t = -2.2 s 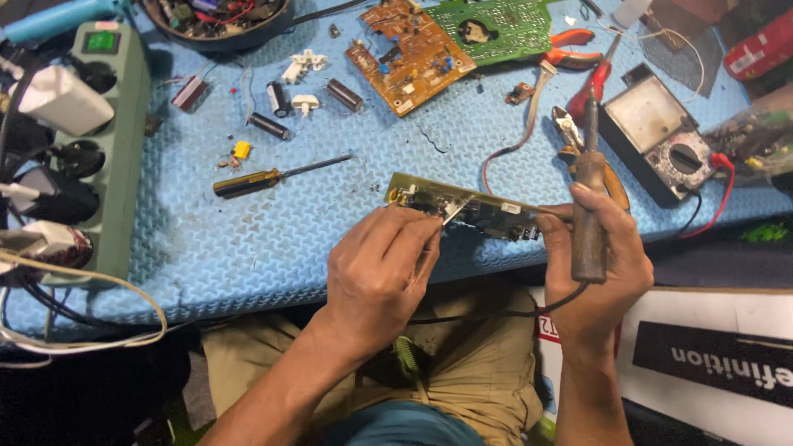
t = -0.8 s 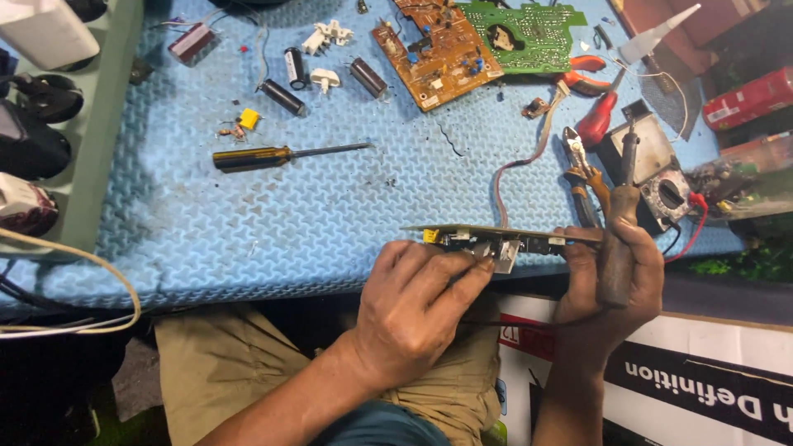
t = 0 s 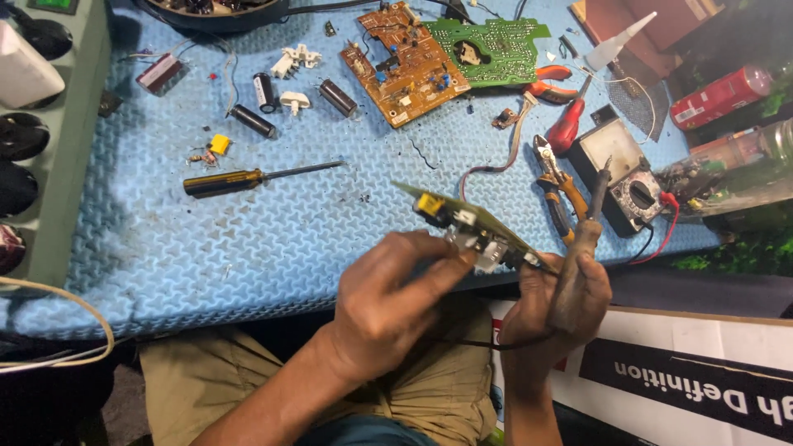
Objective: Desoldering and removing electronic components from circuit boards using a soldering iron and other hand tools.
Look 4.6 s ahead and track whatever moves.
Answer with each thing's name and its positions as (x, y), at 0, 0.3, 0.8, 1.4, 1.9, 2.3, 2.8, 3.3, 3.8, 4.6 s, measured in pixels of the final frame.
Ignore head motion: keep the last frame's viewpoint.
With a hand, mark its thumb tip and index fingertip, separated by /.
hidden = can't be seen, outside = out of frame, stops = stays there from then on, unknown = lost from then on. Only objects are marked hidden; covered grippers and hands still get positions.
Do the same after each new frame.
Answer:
green circuit board with ribbon cable: (477, 229) (469, 225) (436, 277) (414, 301) (406, 295) (401, 303) (396, 303) (397, 301) (403, 249) (407, 243)
wooden-handled soldering iron: (584, 245) (586, 265) (551, 301) (532, 302) (514, 282) (508, 302) (504, 301) (512, 350) (484, 303) (487, 362)
left hand: (438, 281)/(466, 257) (437, 253)/(439, 242) (398, 315)/(387, 280) (397, 334)/(399, 317) (387, 329)/(393, 308) (367, 354)/(366, 333) (373, 354)/(369, 336) (388, 366)/(376, 342) (385, 309)/(373, 285) (382, 279)/(377, 251)
right hand: (530, 266)/(582, 262) (519, 280)/(570, 290) (497, 317)/(526, 329) (497, 332)/(502, 330) (483, 314)/(488, 317) (476, 332)/(484, 338) (463, 326)/(480, 338) (486, 392)/(507, 387) (449, 332)/(467, 332) (488, 431)/(506, 380)

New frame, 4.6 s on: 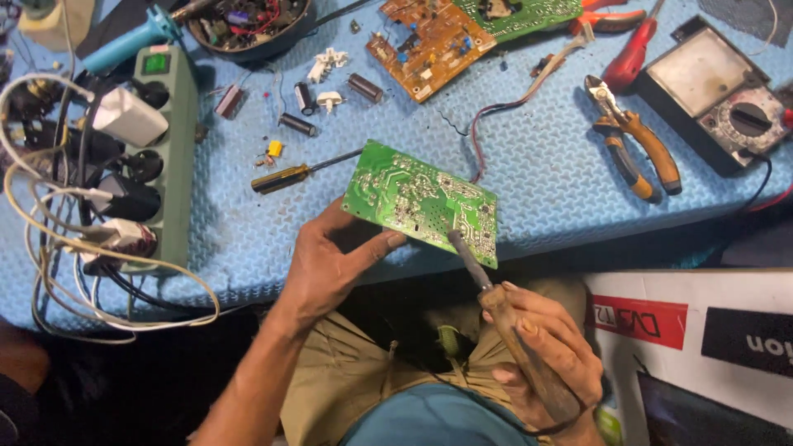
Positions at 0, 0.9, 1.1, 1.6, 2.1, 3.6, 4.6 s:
green circuit board with ribbon cable: (421, 202) (417, 180) (415, 184) stops
wooden-handled soldering iron: (499, 307) (468, 257) (467, 261) (461, 259) (461, 257) (472, 255) (478, 260)
left hand: (398, 237)/(396, 213) (382, 204)/(384, 197) (379, 205)/(384, 196) (380, 206)/(384, 195) (379, 207)/(390, 185) (388, 220)/(396, 170) (391, 218)/(391, 200)
right hand: (502, 372)/(518, 323) (478, 297)/(483, 262) (474, 303)/(480, 266) (470, 299)/(475, 267) (467, 294)/(472, 263) (487, 296)/(490, 258) (496, 294)/(496, 261)

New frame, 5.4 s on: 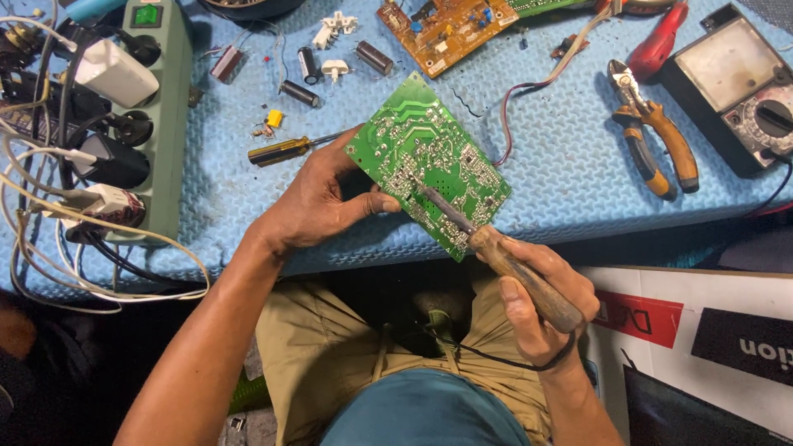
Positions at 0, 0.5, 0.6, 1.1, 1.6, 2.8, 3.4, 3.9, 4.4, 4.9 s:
left hand: (399, 201)/(402, 178) (399, 201)/(407, 173) (400, 202)/(405, 176) (400, 203)/(406, 176) (399, 203)/(407, 171) (406, 197)/(409, 171) (401, 205)/(408, 176) (401, 205)/(407, 155) (400, 198)/(399, 158) (408, 194)/(396, 143)

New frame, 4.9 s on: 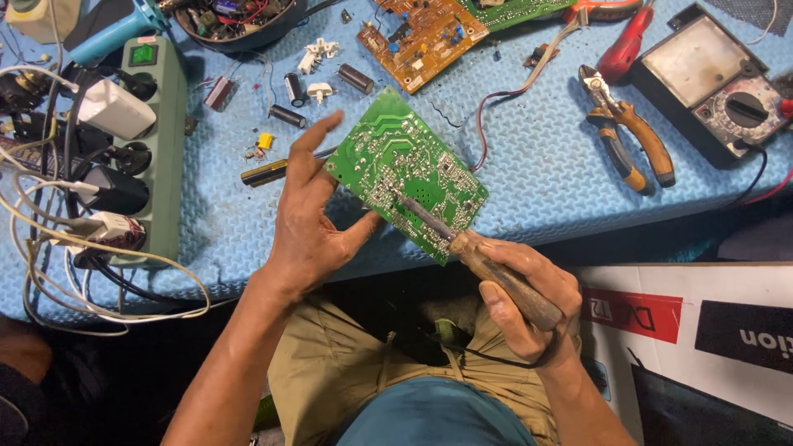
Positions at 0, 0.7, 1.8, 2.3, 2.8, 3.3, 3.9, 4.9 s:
green circuit board with ribbon cable: (405, 173) (405, 179) (405, 179) (405, 184) (404, 184) (406, 184) stops
wooden-handled soldering iron: (470, 251) (468, 258) (468, 261) (466, 260) (465, 257) (458, 272) (447, 279) (456, 278)
left hand: (386, 204)/(370, 156) (372, 204)/(328, 227) (379, 213)/(363, 209) (379, 230)/(366, 223) (374, 220)/(377, 188) (376, 222)/(382, 185) (380, 225)/(382, 183) (386, 228)/(381, 188)
right hand: (490, 288)/(488, 252) (490, 292)/(484, 257) (491, 302)/(482, 264) (489, 299)/(481, 262) (489, 299)/(480, 260) (477, 312)/(471, 278) (454, 322)/(456, 287) (468, 316)/(471, 281)

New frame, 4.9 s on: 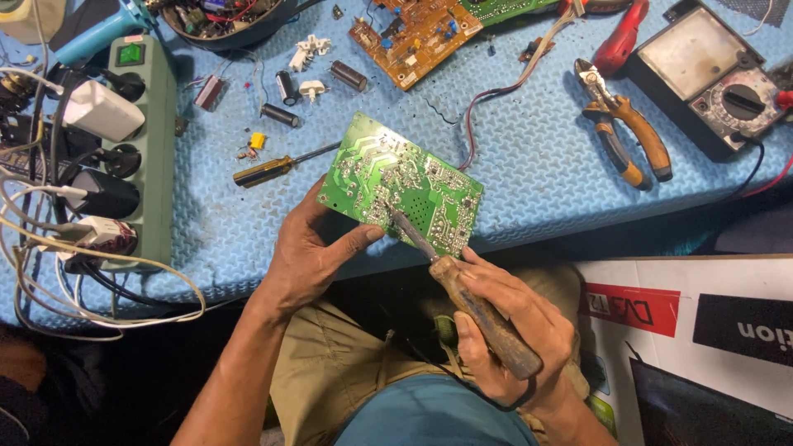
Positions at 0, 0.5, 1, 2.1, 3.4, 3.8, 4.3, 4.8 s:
left hand: (380, 227)/(374, 187) (383, 232)/(372, 172) (387, 231)/(374, 163) (384, 235)/(379, 190) stops
right hand: (464, 316)/(466, 281) (468, 319)/(469, 283) (470, 322)/(467, 282) (485, 328)/(478, 285) (479, 328)/(470, 287) (472, 317)/(469, 283) stops

